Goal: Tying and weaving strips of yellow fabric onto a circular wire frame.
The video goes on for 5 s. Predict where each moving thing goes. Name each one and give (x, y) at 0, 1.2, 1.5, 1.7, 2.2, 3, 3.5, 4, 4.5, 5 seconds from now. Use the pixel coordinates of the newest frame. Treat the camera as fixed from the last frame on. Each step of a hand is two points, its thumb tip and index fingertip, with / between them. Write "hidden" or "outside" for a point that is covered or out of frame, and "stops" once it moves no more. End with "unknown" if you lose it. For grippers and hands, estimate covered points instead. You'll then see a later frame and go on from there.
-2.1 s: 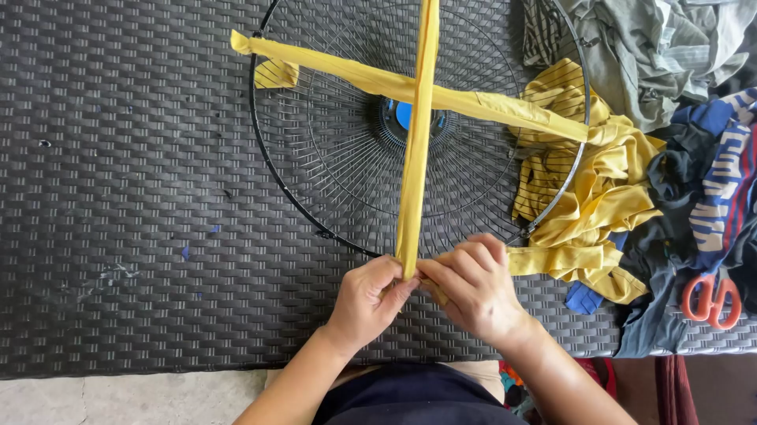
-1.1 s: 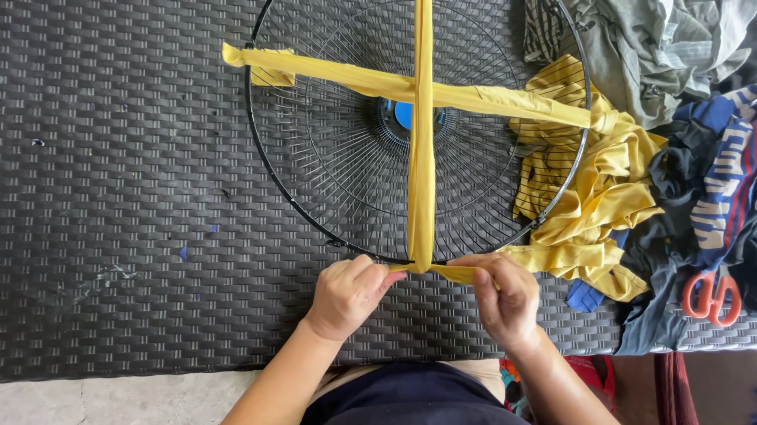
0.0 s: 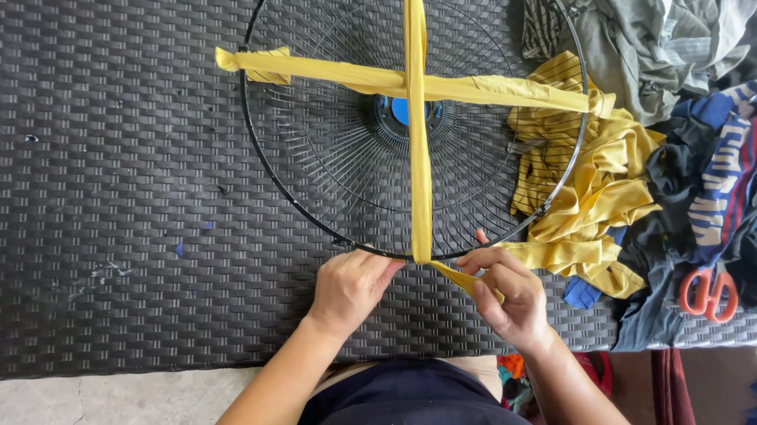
left hand: (400, 263)/(388, 263) (414, 287)/(429, 289) (425, 288)/(440, 295) (422, 287)/(437, 278) (435, 290)/(436, 282) (431, 271)/(437, 269) (424, 272)/(430, 268) (424, 274)/(430, 271) (424, 278)/(430, 276) (425, 282)/(434, 279)
right hand: (477, 280)/(487, 296) (443, 309)/(453, 306) (459, 296)/(458, 290) (424, 315)/(447, 294) (438, 323)/(426, 317) (447, 283)/(444, 267) (432, 276)/(440, 270) (444, 270)/(452, 270) (439, 275)/(445, 274) (439, 292)/(441, 269)

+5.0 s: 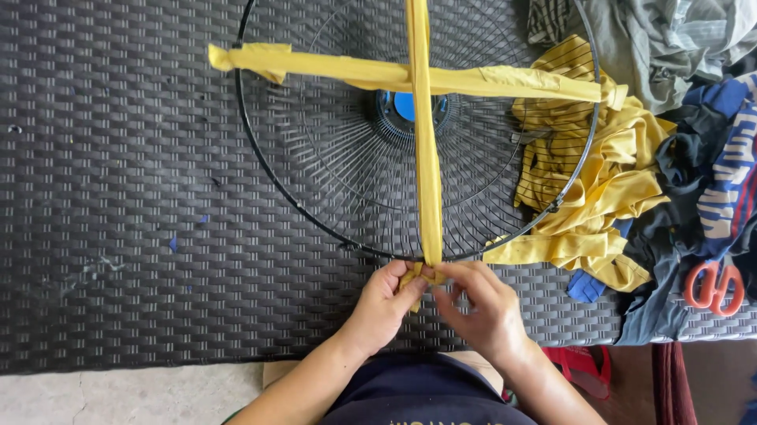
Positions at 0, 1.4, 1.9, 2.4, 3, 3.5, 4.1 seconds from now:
round black wire fan guard: (416, 94) (405, 105) (398, 119) (391, 178) stops
knotted yellow fabric strip: (425, 124) (415, 99) (403, 114) (404, 157) (396, 177) (403, 171) (403, 171)
knotted yellow fabric strip: (402, 77) (428, 82) (407, 139) (411, 179) (401, 194) (410, 187) (410, 186)
left hand: (425, 278)/(434, 276) (371, 200)/(363, 188) (366, 198)/(365, 139) (367, 186)/(347, 161) (406, 136)/(385, 142) outside outside
right hand: (439, 288)/(441, 266) (548, 229)/(583, 195) (407, 323)/(417, 282) (452, 339)/(487, 323) (429, 320)/(470, 304) (422, 332)/(469, 315) (424, 323)/(466, 310)

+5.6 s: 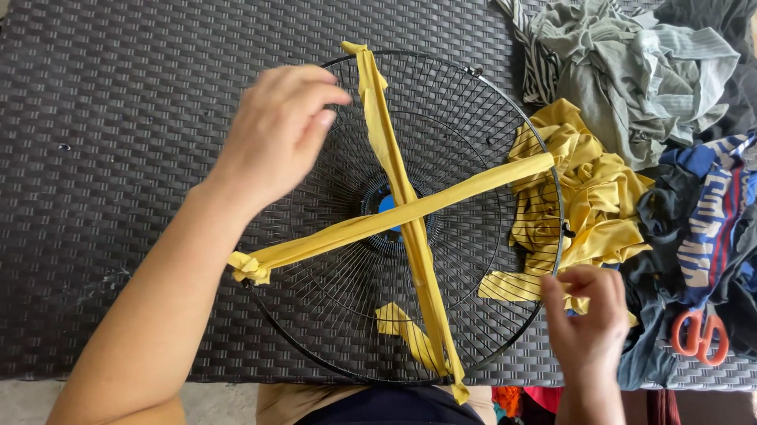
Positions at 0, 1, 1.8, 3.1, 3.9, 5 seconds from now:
knotted yellow fabric strip: (400, 215) (406, 227) (409, 232) stops
knotted yellow fabric strip: (413, 230) (397, 208) stops
wide yellow fabric strip: hidden hidden (611, 177) (627, 217) (468, 194) (492, 200)
left hand: (341, 119)/(348, 103) (242, 187)/(235, 156) (429, 142)/(431, 137) (490, 174)/(480, 175) (443, 175)/(457, 146) (406, 139)/(403, 164)
right hand: (548, 281)/(564, 282) (636, 202)/(638, 199) (631, 158)/(633, 154) unknown

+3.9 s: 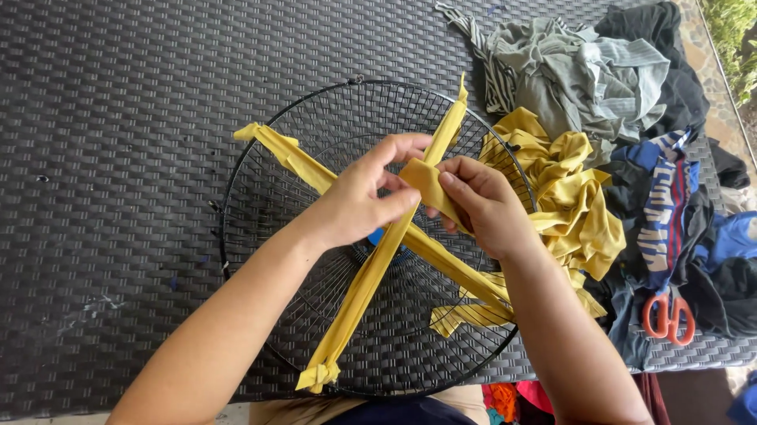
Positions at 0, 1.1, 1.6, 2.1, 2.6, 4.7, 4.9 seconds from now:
wide yellow fabric strip: (444, 198) (467, 204) (363, 176) (345, 184) (498, 192) (588, 99) (588, 99)
long yellow fabric strip: hidden hidden hidden hidden hidden (470, 138) (466, 180)
left hand: (418, 182)/(429, 154) (382, 150)/(381, 174) (149, 100)/(172, 120) (108, 152)/(134, 168) (446, 239)/(436, 231) (264, 173)/(270, 195) (321, 229)/(307, 240)
right hand: (447, 176)/(433, 178) (524, 181)/(527, 163) (533, 207)/(529, 203) (567, 187)/(561, 198) (508, 195)/(500, 186) unknown

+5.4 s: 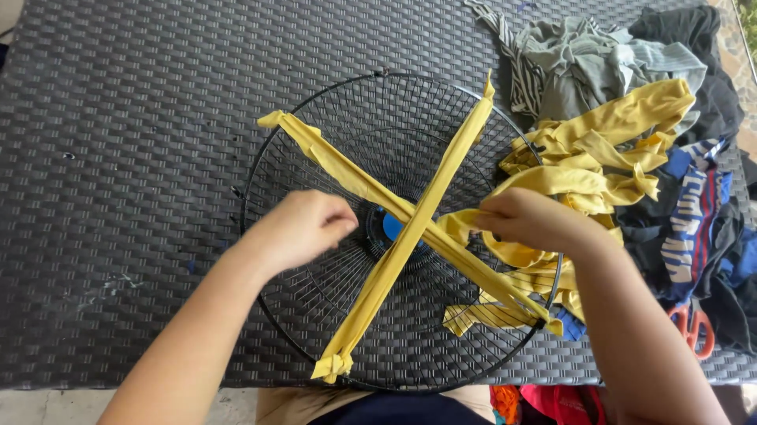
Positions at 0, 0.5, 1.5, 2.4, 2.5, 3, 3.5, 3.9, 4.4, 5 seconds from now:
round black wire fan guard: (401, 230) (401, 230) (401, 230) (401, 230) (401, 230) (401, 230) (401, 230) (394, 233) (391, 242) (389, 241)
long yellow fabric strip: (532, 183) (542, 181) (465, 205) (445, 205) (445, 204) (380, 219) (379, 228) (377, 234) (368, 236) (361, 221)
left hand: (360, 222)/(359, 217) (375, 218)/(378, 214) (222, 200)/(216, 178) (241, 243)/(249, 236) (238, 241)/(244, 236) (171, 227)/(180, 214) (165, 222)/(167, 223) (159, 210)/(158, 211) (140, 161)/(141, 164) (142, 108)/(143, 112)
right hand: (473, 221)/(479, 227) (420, 221)/(412, 215) (268, 209)/(271, 213) (263, 244)/(262, 242) (263, 243)/(262, 240) (473, 199)/(480, 176) (560, 227)/(558, 216) (574, 251)/(569, 245) (573, 272)/(569, 268) (566, 282)/(567, 283)

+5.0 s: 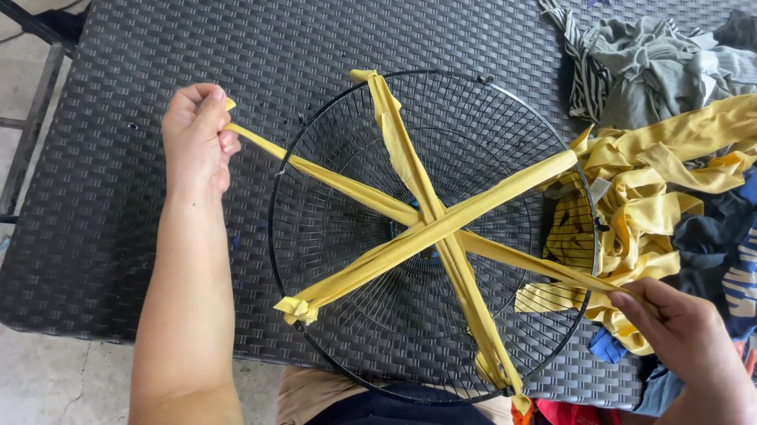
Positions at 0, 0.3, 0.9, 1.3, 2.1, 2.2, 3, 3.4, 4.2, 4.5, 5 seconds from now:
long yellow fabric strip: (405, 215) (408, 213) (394, 200) (491, 222) (493, 219) (494, 218) (401, 210) (400, 215) (409, 219) (467, 238) (413, 217)
left hand: (216, 89)/(216, 92) (221, 92)/(220, 96) (285, 142)/(293, 141) (283, 148)/(290, 153) (289, 174)/(292, 159) (289, 177)/(295, 163) (221, 134)/(228, 129) (212, 110)/(219, 109) (262, 126)/(265, 125) (314, 118)/(315, 97) (669, 292)/(656, 248)
right hand: (618, 304)/(618, 306) (619, 303)/(620, 304) (415, 175)/(417, 151) (310, 174)/(318, 160) (316, 183)/(321, 172) (307, 177)/(316, 171) (490, 196)/(502, 190) (571, 258)/(575, 235) (645, 273)/(646, 272) (635, 277)/(641, 274) (635, 295)/(637, 276)

